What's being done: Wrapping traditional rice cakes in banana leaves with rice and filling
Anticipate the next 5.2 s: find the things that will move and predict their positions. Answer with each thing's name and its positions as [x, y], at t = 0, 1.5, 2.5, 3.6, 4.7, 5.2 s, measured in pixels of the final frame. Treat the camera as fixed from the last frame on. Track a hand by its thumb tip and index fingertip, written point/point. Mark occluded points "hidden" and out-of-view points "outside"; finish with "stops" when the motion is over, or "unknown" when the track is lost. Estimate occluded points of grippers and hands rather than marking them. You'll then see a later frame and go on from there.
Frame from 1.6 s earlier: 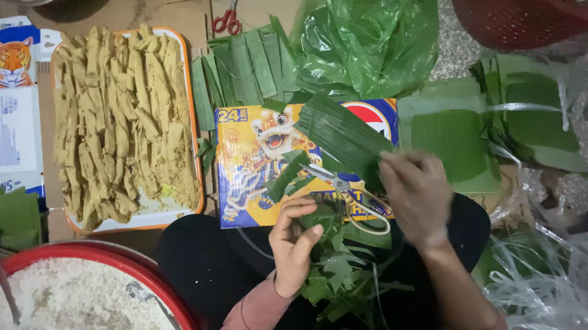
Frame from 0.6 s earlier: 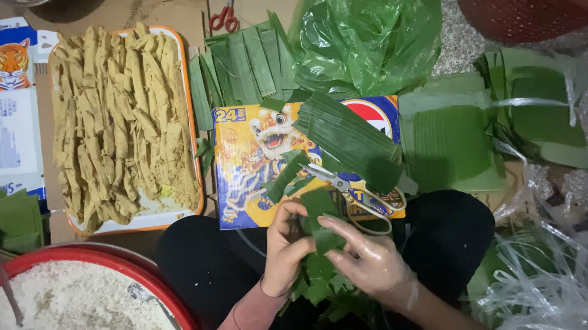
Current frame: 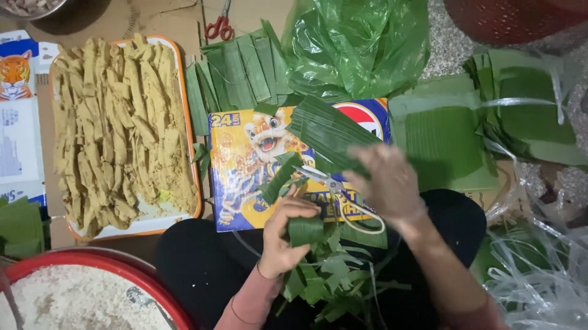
banana-leaf-wrapped rice cake roll: [305, 230] [303, 211] [303, 207] [303, 213] hidden [315, 201]
banana leaf strip: hidden [315, 223] [306, 204] [303, 212] hidden [315, 201]
clear plastic tying string: [374, 286] [374, 286] [374, 286] [374, 286] [322, 254] [316, 206]
left hand: [315, 240]/[314, 215] [298, 232]/[326, 210] [289, 216]/[283, 147] [321, 226]/[314, 194] [332, 202]/[334, 192] [333, 207]/[316, 187]
right hand: [344, 174]/[350, 152] [328, 243]/[312, 208] [304, 238]/[296, 202] [304, 256]/[314, 244] outside [359, 241]/[347, 226]

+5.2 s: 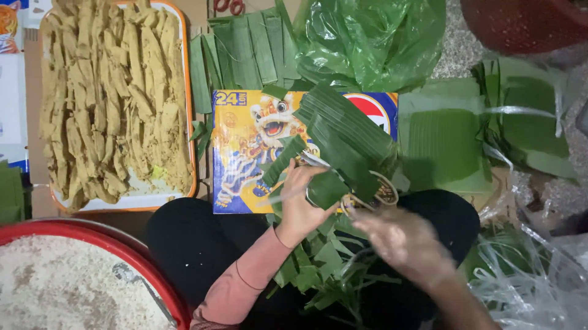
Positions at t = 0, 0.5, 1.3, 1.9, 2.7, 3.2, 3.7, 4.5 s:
banana-leaf-wrapped rice cake roll: [326, 190] [317, 186] [320, 188] [311, 183] [330, 208] [338, 212] [335, 213] [332, 209]
banana leaf strip: [326, 190] [317, 185] [320, 187] [311, 181] hidden hidden hidden hidden
clear plastic tying string: [326, 194] [328, 211] [305, 223] [315, 206] [330, 209] [328, 223] [323, 240] [323, 220]
left hand: [344, 197]/[328, 176] [332, 197]/[314, 170] [314, 197]/[313, 167] [327, 205]/[307, 167] [328, 222]/[330, 213] [339, 229]/[337, 209] [314, 221]/[324, 213] [330, 227]/[328, 220]
right hand: [368, 232]/[358, 217] [345, 248]/[331, 243] [317, 212]/[312, 211] [316, 217]/[315, 211] [322, 219]/[332, 215] [326, 228]/[319, 227] [316, 253]/[321, 258] [311, 235]/[305, 224]

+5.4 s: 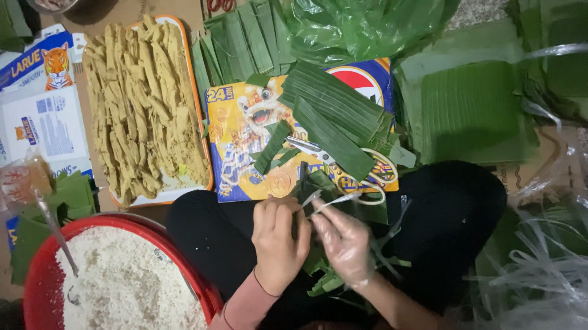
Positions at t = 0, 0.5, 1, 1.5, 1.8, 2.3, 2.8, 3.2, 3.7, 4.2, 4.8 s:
banana-leaf-wrapped rice cake roll: [306, 195] [304, 194] [308, 195] [296, 196] [282, 187] [272, 192] [274, 190] [268, 197] stops
bunch of dark banana leaf pieces: [336, 114] [336, 114] [336, 114] [336, 114] [324, 109] [322, 91] [307, 120] stops
small silver thread snips: hidden hidden hidden hidden hidden hidden [357, 98] [362, 97] [256, 173] [256, 180] [317, 140]
clear plastic tying string: [322, 203] [353, 171] [336, 181] [318, 200] [284, 179] [270, 181] [279, 186] [275, 189] [161, 205] [166, 228] [179, 212]
left hand: [305, 219]/[301, 208] [309, 218]/[307, 210] [311, 225]/[312, 208] [282, 202]/[279, 199] [246, 157]/[251, 161] [241, 148]/[248, 152] [255, 177]/[260, 170] [263, 192]/[264, 189] [214, 173]/[232, 167] [215, 175]/[233, 169] [248, 210]/[270, 208]
right hand: [316, 224]/[316, 200] [312, 209]/[318, 202] [320, 216]/[320, 222] [311, 231]/[308, 233] [329, 147]/[347, 91] [344, 106]/[348, 95] [346, 105]/[356, 91] [358, 88]/[362, 89] [250, 180]/[259, 173] [252, 185]/[265, 184] [276, 227]/[276, 225]

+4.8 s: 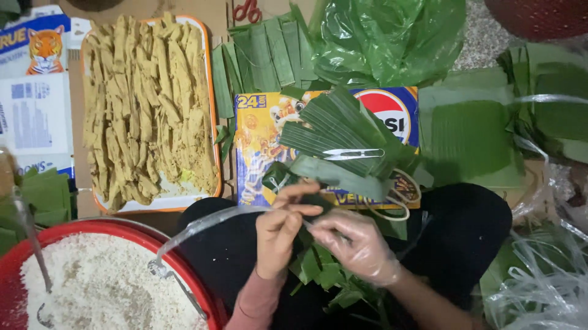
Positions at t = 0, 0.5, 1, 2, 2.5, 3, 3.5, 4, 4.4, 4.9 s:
clear plastic tying string: [221, 217] [345, 238] [389, 249] [389, 241] [366, 241] [378, 251] [386, 250] [386, 234] [388, 234] [395, 251]
left hand: [302, 217]/[320, 216] [351, 260]/[357, 266] [364, 265]/[370, 258] [377, 267]/[378, 257] [380, 261]/[376, 255] [362, 253]/[365, 253] [373, 267]/[376, 261] [365, 263]/[366, 258] [373, 265]/[374, 255] [372, 266]/[373, 258]
right hand: [318, 235]/[318, 233] [379, 313]/[381, 302] [387, 273]/[390, 267] [378, 270]/[374, 263] [381, 262]/[373, 260] [384, 275]/[376, 270] [404, 255]/[392, 224] [381, 260]/[378, 258] [375, 261]/[375, 260] [376, 260]/[369, 256]

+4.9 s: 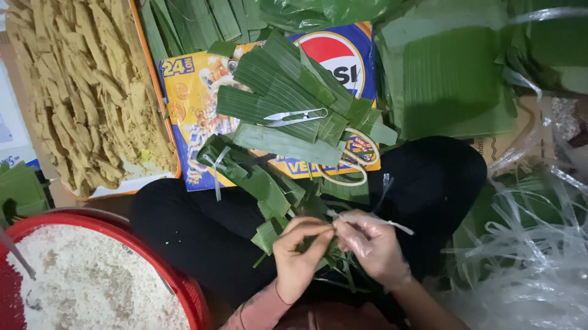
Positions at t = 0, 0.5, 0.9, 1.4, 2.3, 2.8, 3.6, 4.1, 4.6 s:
banana-leaf-wrapped rice cake roll: [244, 173] [244, 173] [244, 173] [248, 176] [239, 173] [271, 207] [201, 189] [236, 194] [260, 184]
large cream-handled scissors: [311, 149] [311, 149] [311, 149] [311, 149] [377, 209] [349, 215] [367, 211] [364, 120] [377, 123]
clear plastic tying string: [358, 219] [358, 208] [363, 220] [392, 236] hidden hidden hidden hidden hidden
left hand: [332, 236]/[332, 229] [338, 239]/[336, 233] [295, 244]/[295, 244] [264, 226]/[277, 191] [261, 183]/[263, 168] [295, 218]/[301, 203] [241, 191]/[226, 164] [289, 182]/[260, 165] [302, 176]/[278, 157]
right hand: [342, 229]/[336, 225] [340, 234]/[342, 233] [419, 206]/[425, 203] [383, 187]/[378, 164] [414, 262]/[376, 208] [348, 252]/[345, 212] [380, 253]/[364, 223] [343, 162]/[351, 124] [327, 204]/[326, 173]

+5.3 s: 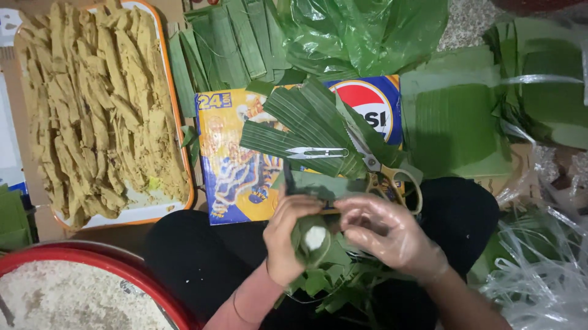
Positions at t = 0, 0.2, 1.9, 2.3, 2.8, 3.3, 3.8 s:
banana-leaf-wrapped rice cake roll: [313, 237] [315, 239] [330, 215] [324, 226] [333, 233] [323, 229] [323, 224]
left hand: [331, 228]/[318, 210] [331, 230]/[319, 214] [314, 220]/[316, 206] [322, 234]/[325, 216] [326, 239]/[326, 215] [322, 237]/[321, 216] [326, 232]/[323, 213]
right hand: [351, 236]/[339, 207] [354, 244]/[347, 214] [348, 236]/[336, 223] [341, 242]/[334, 228] [366, 259]/[351, 233] [382, 43]/[375, 30] [413, 36]/[403, 8]

